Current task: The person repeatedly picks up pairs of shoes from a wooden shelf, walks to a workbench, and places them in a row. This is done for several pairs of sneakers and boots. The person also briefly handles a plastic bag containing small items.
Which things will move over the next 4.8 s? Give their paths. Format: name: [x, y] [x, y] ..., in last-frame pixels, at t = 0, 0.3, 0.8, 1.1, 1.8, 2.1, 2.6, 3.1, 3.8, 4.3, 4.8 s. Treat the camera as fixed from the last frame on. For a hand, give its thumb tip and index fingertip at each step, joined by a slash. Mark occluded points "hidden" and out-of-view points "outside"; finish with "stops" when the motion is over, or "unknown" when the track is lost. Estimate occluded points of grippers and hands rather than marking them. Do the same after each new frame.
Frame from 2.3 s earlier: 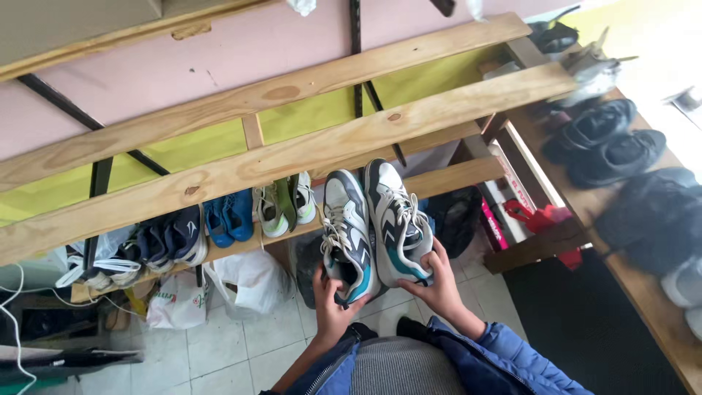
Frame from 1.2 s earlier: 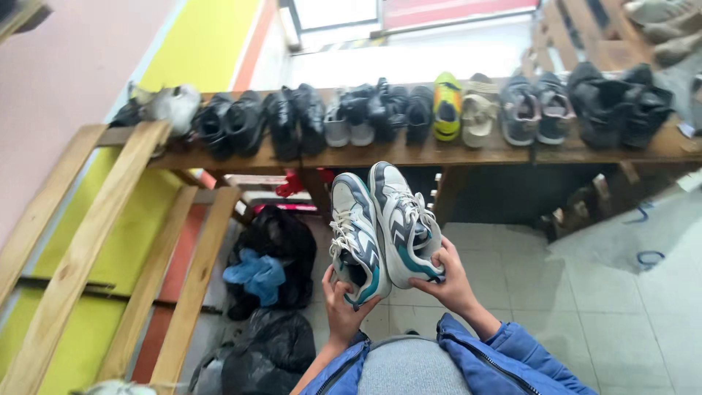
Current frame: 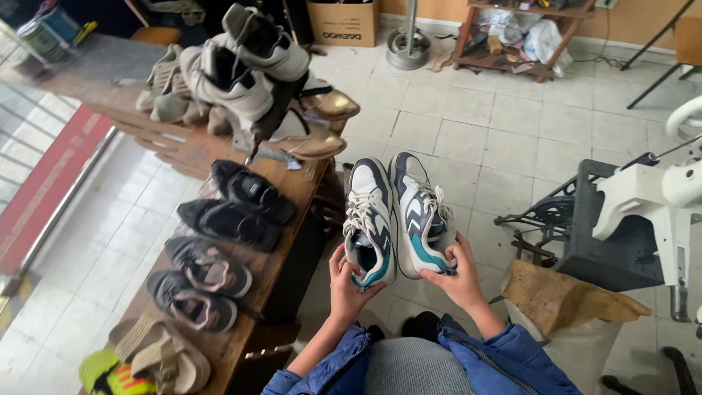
white, grey and teal sneaker: [369, 223] [402, 170] [426, 101] [402, 73] [334, 51] [307, 34] [267, 35] [206, 48] [166, 89] [163, 98] [164, 97]
white, grey and teal sneaker: [421, 215] [454, 162] [473, 80] [442, 43] [355, 9] outside outside [198, 3] [142, 53] [137, 82] [133, 74]
left hand: [384, 284]/[357, 274] [413, 215]/[391, 207] [444, 126]/[423, 121] [425, 88]/[406, 85] [368, 40]/[353, 45] [341, 16]/[330, 22] [301, 3]/[292, 12] [238, 11]/[231, 18] [180, 37]/[180, 41] [166, 44]/[166, 43] [165, 43]/[161, 46]
right hand: [423, 270]/[451, 261] [451, 207]/[476, 203] [474, 114]/[497, 106] [448, 72]/[467, 61] [377, 20]/[384, 7] outside outside outside [165, 27]/[151, 21] [158, 48]/[142, 47] [150, 39]/[132, 40]

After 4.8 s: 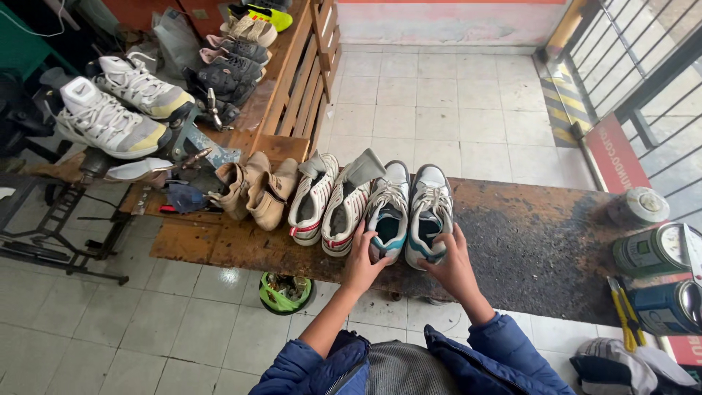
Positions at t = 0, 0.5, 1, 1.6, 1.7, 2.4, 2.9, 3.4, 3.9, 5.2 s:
white, grey and teal sneaker: [387, 211] [395, 222] [395, 222] [395, 222] [395, 222] hidden hidden hidden hidden hidden
left hand: [389, 257]/[377, 235] [336, 307]/[331, 302] outside outside outside [21, 363]/[27, 365] outside outside [10, 135]/[9, 138] [88, 22]/[87, 23]
right hand: [419, 259]/[438, 242] [370, 282]/[374, 265] [252, 375]/[248, 372] outside outside [34, 337]/[41, 332] outside outside [23, 126]/[24, 124] [101, 17]/[103, 17]

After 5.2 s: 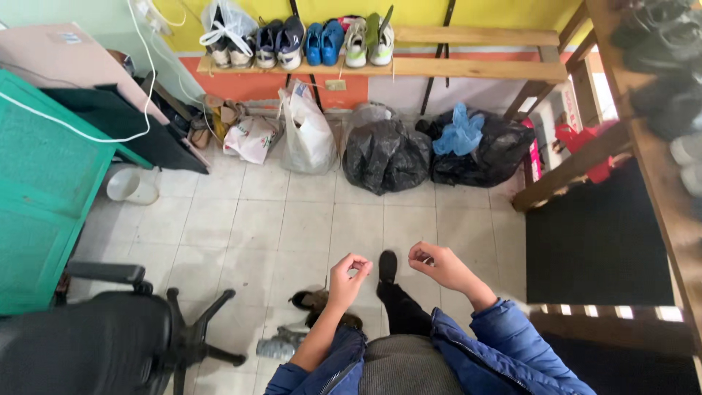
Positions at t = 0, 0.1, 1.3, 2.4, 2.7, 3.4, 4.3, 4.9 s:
light grey laced sneaker: [355, 43] [355, 43] [355, 43] [360, 36] [362, 39] [414, 81] [534, 198] [648, 390]
light grey sneaker with green insoles: [381, 41] [381, 41] [381, 41] [384, 35] [389, 38] [447, 85] [545, 238] outside
left hand: [370, 263]/[368, 265] [366, 237]/[363, 240] [365, 77]/[353, 59] [369, 61]/[359, 59] [373, 68]/[361, 67] [410, 123]/[397, 117] [479, 228]/[478, 211] [553, 368]/[565, 351]
right hand: [412, 264]/[410, 259] [408, 236]/[407, 232] [388, 72]/[399, 51] [384, 67]/[390, 50] [389, 76]/[393, 58] [429, 128]/[443, 116] [485, 252]/[509, 257] outside

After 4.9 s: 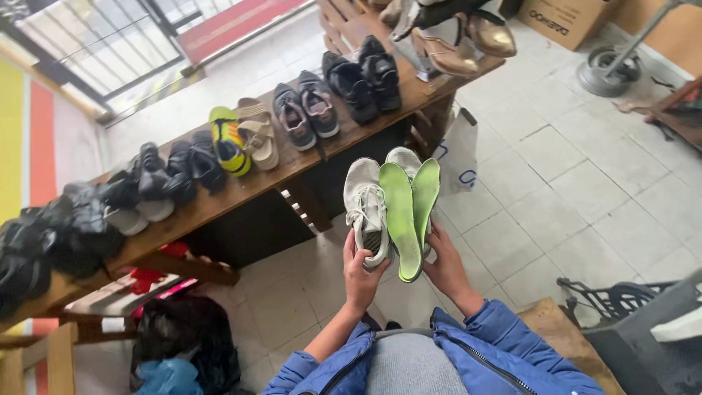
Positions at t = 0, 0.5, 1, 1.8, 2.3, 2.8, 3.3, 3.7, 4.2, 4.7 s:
light grey laced sneaker: [367, 211] [437, 149] [491, 120] [630, 49] outside outside outside outside outside outside
light grey sneaker with green insoles: [409, 212] [476, 162] [527, 139] [674, 61] outside outside outside outside outside outside
left hand: [389, 261]/[372, 258] [436, 205]/[421, 196] [474, 179]/[463, 167] [602, 111]/[586, 101] [622, 50]/[606, 45] outside outside outside outside outside
right hand: [410, 258]/[417, 239] [456, 210]/[472, 198] [491, 186]/[511, 176] [624, 118]/[645, 105] [644, 49]/[661, 34] outside outside outside outside outside

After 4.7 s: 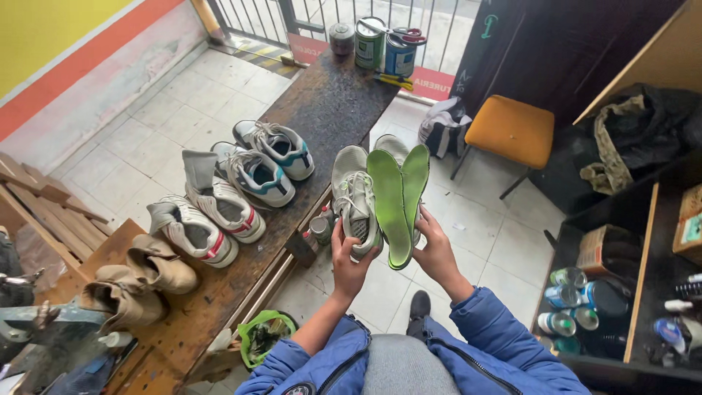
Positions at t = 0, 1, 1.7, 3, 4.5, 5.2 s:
light grey laced sneaker: [353, 201] [321, 92] [313, 89] [332, 111] hidden hidden
light grey sneaker with green insoles: [397, 200] [346, 74] [334, 72] [352, 85] hidden hidden
left hand: [377, 248]/[360, 247] [346, 135]/[335, 141] [338, 127]/[328, 135] [390, 245]/[391, 244] outside outside
right hand: [398, 243]/[406, 226] [358, 127]/[357, 112] [351, 122]/[345, 111] [402, 215]/[408, 221] outside outside

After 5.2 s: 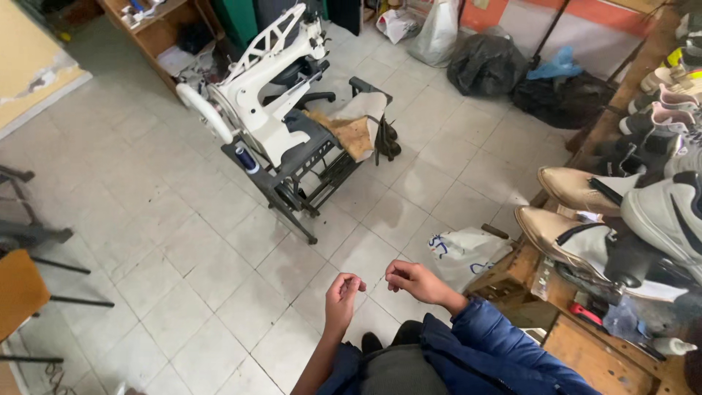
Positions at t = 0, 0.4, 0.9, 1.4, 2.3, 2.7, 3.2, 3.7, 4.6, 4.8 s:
left hand: [357, 279]/[361, 283] [368, 203]/[371, 208] [392, 112]/[392, 119] [428, 57]/[428, 64] outside outside outside outside outside outside
right hand: [387, 276]/[388, 283] [388, 197]/[388, 202] [410, 115]/[409, 117] [442, 57]/[441, 58] outside outside outside outside outside outside

